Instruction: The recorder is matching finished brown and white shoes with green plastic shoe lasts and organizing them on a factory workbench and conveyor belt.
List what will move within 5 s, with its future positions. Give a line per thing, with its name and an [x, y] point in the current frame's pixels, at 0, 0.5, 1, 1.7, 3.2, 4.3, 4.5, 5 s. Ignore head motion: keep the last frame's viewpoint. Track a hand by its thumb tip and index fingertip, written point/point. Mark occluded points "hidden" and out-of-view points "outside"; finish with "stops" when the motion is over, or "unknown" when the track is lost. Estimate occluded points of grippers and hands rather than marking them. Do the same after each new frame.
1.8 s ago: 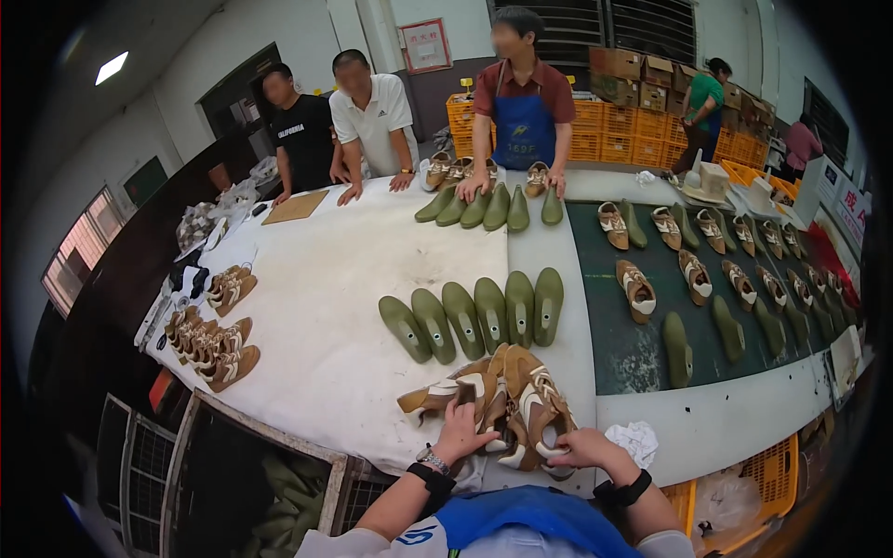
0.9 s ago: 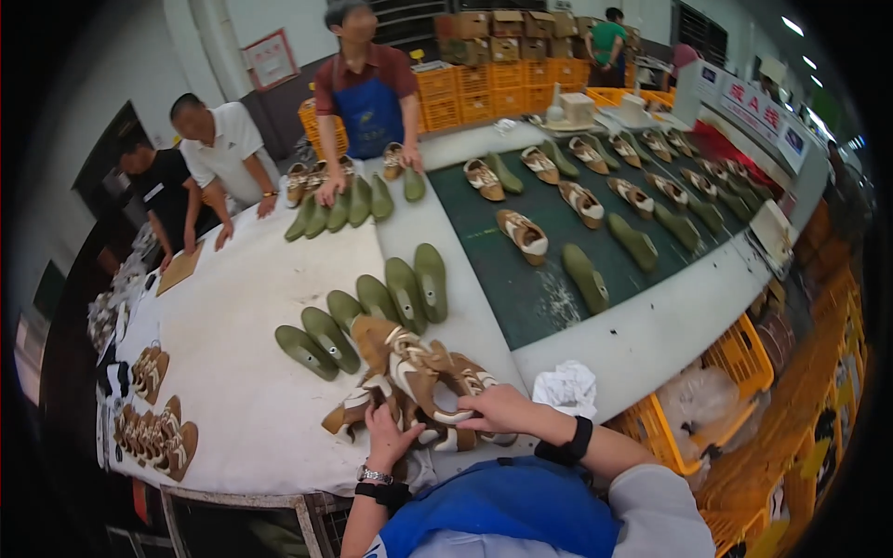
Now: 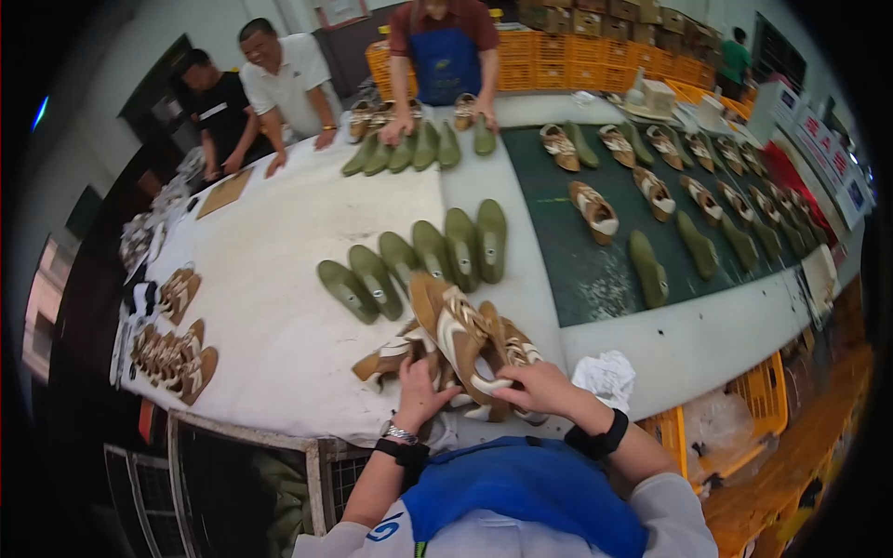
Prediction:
brown and white shoe: [458, 335] [467, 347] [553, 329] stops
brown and white shoe: [395, 357] [394, 356] [369, 342] [429, 351] [370, 371] stops
left hand: [459, 391]/[431, 359] [453, 386]/[430, 357] [384, 353]/[367, 335] [420, 382]/[394, 348] [366, 393]/[360, 408] [420, 510]/[427, 490] [418, 525]/[416, 519] [424, 535]/[422, 530]
right hand: [498, 395]/[506, 382] [508, 389]/[511, 378] [566, 370]/[574, 363] [569, 386]/[575, 377] [573, 383]/[577, 371] [618, 505]/[614, 502] [609, 517]/[603, 510] [600, 534]/[596, 532]

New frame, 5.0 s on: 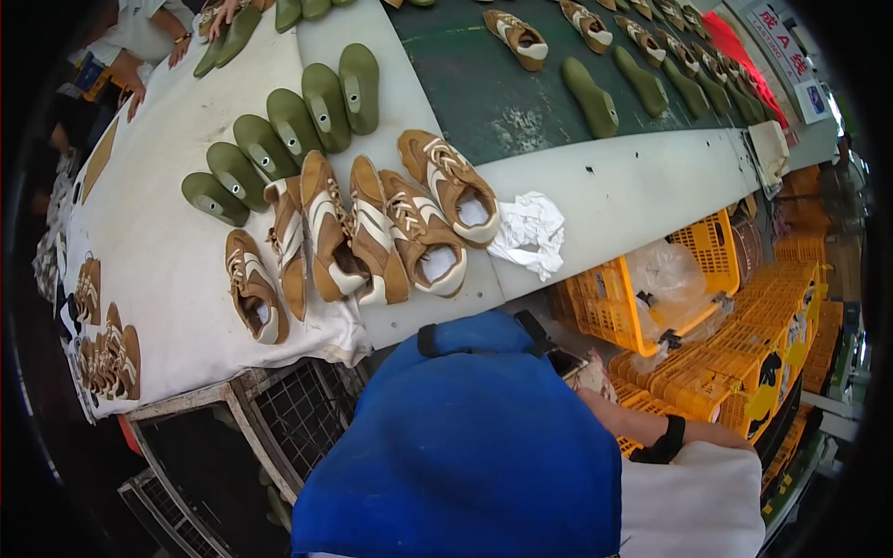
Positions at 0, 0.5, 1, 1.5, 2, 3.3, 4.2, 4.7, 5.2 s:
green plastic shoe last: [360, 88] [360, 88] [360, 88] [370, 75] [468, 73] [515, 78] stops
brown and white shoe: [449, 186] [449, 186] [438, 182] [425, 229] [425, 229] [442, 175] [462, 60] [441, 39] [437, 31]
brown and white shoe: [255, 286] [255, 286] [255, 286] [255, 286] [255, 286] hidden [254, 271] [249, 268] [245, 286]
left hand: [376, 450]/[374, 443] [363, 464]/[367, 457] [227, 296]/[209, 283] [260, 321]/[237, 307] [245, 323]/[232, 308] [241, 260]/[228, 249] [264, 269]/[241, 254] [281, 267]/[257, 253] [284, 274]/[246, 262]
right hand: [560, 423]/[555, 419] [559, 412]/[554, 407] [435, 187]/[428, 181] [359, 117]/[360, 108] [483, 113]/[477, 113] [451, 233]/[460, 225] [475, 125]/[479, 111] [466, 76]/[456, 54] [382, 144]/[360, 134]

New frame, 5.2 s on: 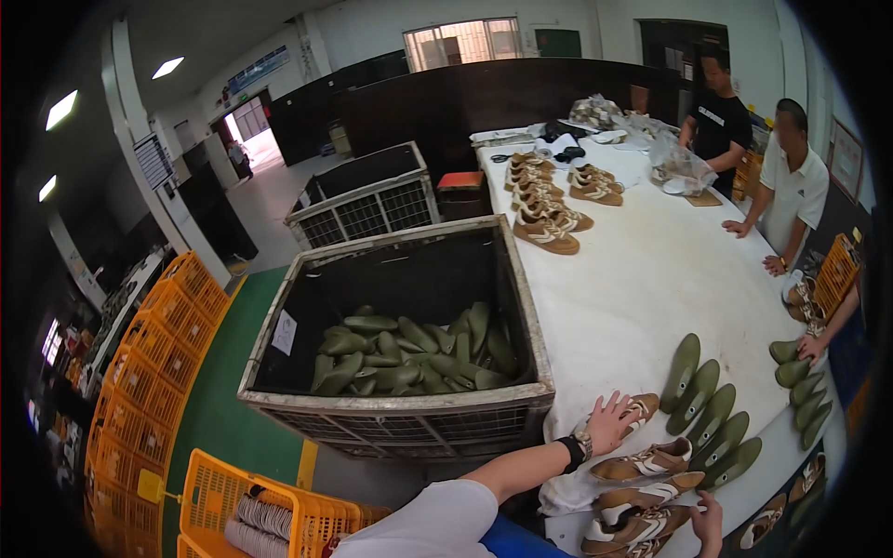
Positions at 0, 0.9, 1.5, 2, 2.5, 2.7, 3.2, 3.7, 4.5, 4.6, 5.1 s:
green plastic shoe last: [731, 462] [731, 462] [731, 462] [731, 462] [731, 462] [731, 462] [731, 462] [739, 459] [730, 516] stops
green plastic shoe last: [723, 439] [723, 439] [723, 439] [723, 439] [723, 439] [723, 439] [723, 439] [723, 439] [723, 439] [721, 444] [739, 462]
brown and white shoe: [642, 462] [642, 462] [642, 462] [642, 462] [642, 462] [642, 462] [642, 462] [642, 462] [656, 460] [652, 459] [619, 458]
left hand: [618, 444]/[635, 411] [602, 441]/[605, 434] [608, 480]/[630, 461] outside outside [588, 537]/[620, 548] [593, 532]/[628, 531] [603, 492]/[626, 458] [613, 477]/[628, 455] [614, 469]/[624, 453] [631, 444]/[638, 426]
right hand: [693, 514]/[704, 494] [629, 557]/[658, 542] [599, 554]/[625, 542] outside outside outside outside/[657, 551] [715, 470]/[736, 461] [710, 487]/[721, 475] [702, 468]/[711, 456] [721, 481]/[720, 475]

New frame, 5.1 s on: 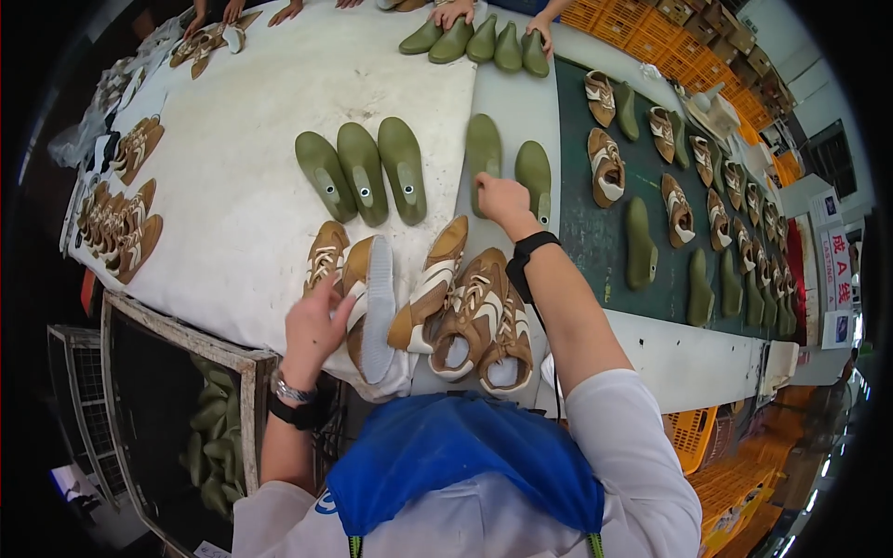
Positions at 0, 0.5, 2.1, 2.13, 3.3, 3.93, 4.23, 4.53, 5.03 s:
green plastic shoe last: [483, 159] [521, 175] stops
green plastic shoe last: [402, 169] [400, 165] [484, 171] stops
green plastic shoe last: [361, 173] [362, 170] [447, 159] stops
green plastic shoe last: [325, 176] [322, 167] [410, 162] stops
brown and white shoe: [508, 346] [508, 346] [508, 334] [507, 334] [503, 316] [509, 334] stops
brown and white shoe: [469, 314] [469, 314] [473, 334] [469, 336] [470, 332] [469, 338] [467, 332] [484, 326] [465, 343]
brown and white shoe: [430, 285] [430, 285] [425, 304] [423, 308] [430, 293] [420, 304] [414, 301] [432, 298] [418, 300]
left hand: [354, 299]/[339, 278] [361, 181]/[334, 177] [434, 366]/[417, 342] [433, 370]/[417, 347] [442, 356]/[426, 335] [432, 371]/[418, 341] [423, 369]/[411, 342] [437, 366]/[426, 339] [428, 365]/[415, 337]
right hand: [488, 190]/[481, 185] [406, 206]/[409, 175] [484, 386]/[477, 337] [485, 385]/[474, 339] [491, 373]/[485, 348] [489, 392]/[484, 342] [494, 399]/[486, 354] [488, 377]/[470, 339] [478, 386]/[452, 353]

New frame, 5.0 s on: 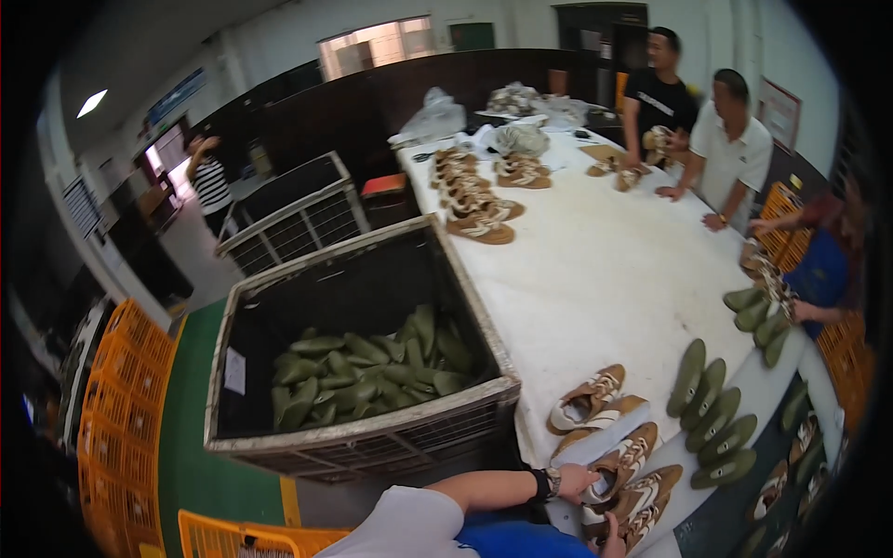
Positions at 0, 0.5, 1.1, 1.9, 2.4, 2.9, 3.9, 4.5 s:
green plastic shoe last: [724, 469] [724, 469] [724, 469] [724, 469] [724, 469] [739, 476] [737, 517] [731, 525]
left hand: [577, 501]/[593, 479] [579, 504]/[596, 483] [579, 504]/[593, 485] [604, 513]/[617, 496] [581, 528]/[585, 517] [576, 517]/[578, 497] [578, 519]/[582, 499] [584, 525]/[585, 504]
right hand: [592, 538]/[608, 506] [597, 542]/[612, 519] [585, 545]/[609, 521] [595, 542]/[614, 518] outside/[599, 545] [708, 489]/[719, 482] [703, 540]/[707, 533] outside/[595, 556]

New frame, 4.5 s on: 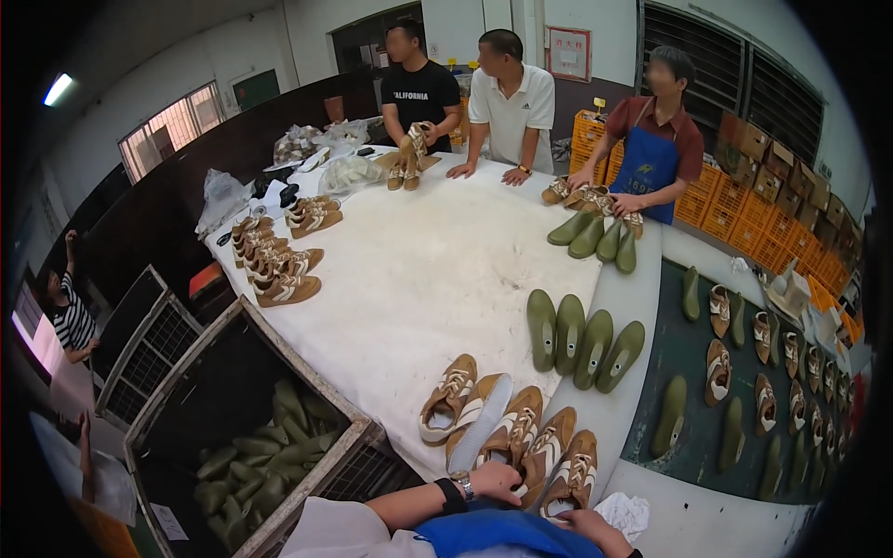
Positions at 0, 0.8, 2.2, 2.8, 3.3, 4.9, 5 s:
brown and white shoe: [569, 481] [571, 476] [575, 466] [574, 467] [576, 471] [678, 358] [678, 358]
left hand: [518, 504]/[506, 487] [518, 502]/[509, 486] [533, 501]/[522, 477] [533, 500]/[523, 477] [535, 504]/[528, 478] [508, 509]/[495, 491] [509, 509]/[495, 490]
right hand: [554, 527]/[557, 517] [557, 520]/[560, 506] [516, 510]/[509, 494] [516, 502]/[512, 487] [525, 495]/[525, 481] [649, 423]/[648, 410] [642, 432]/[640, 419]

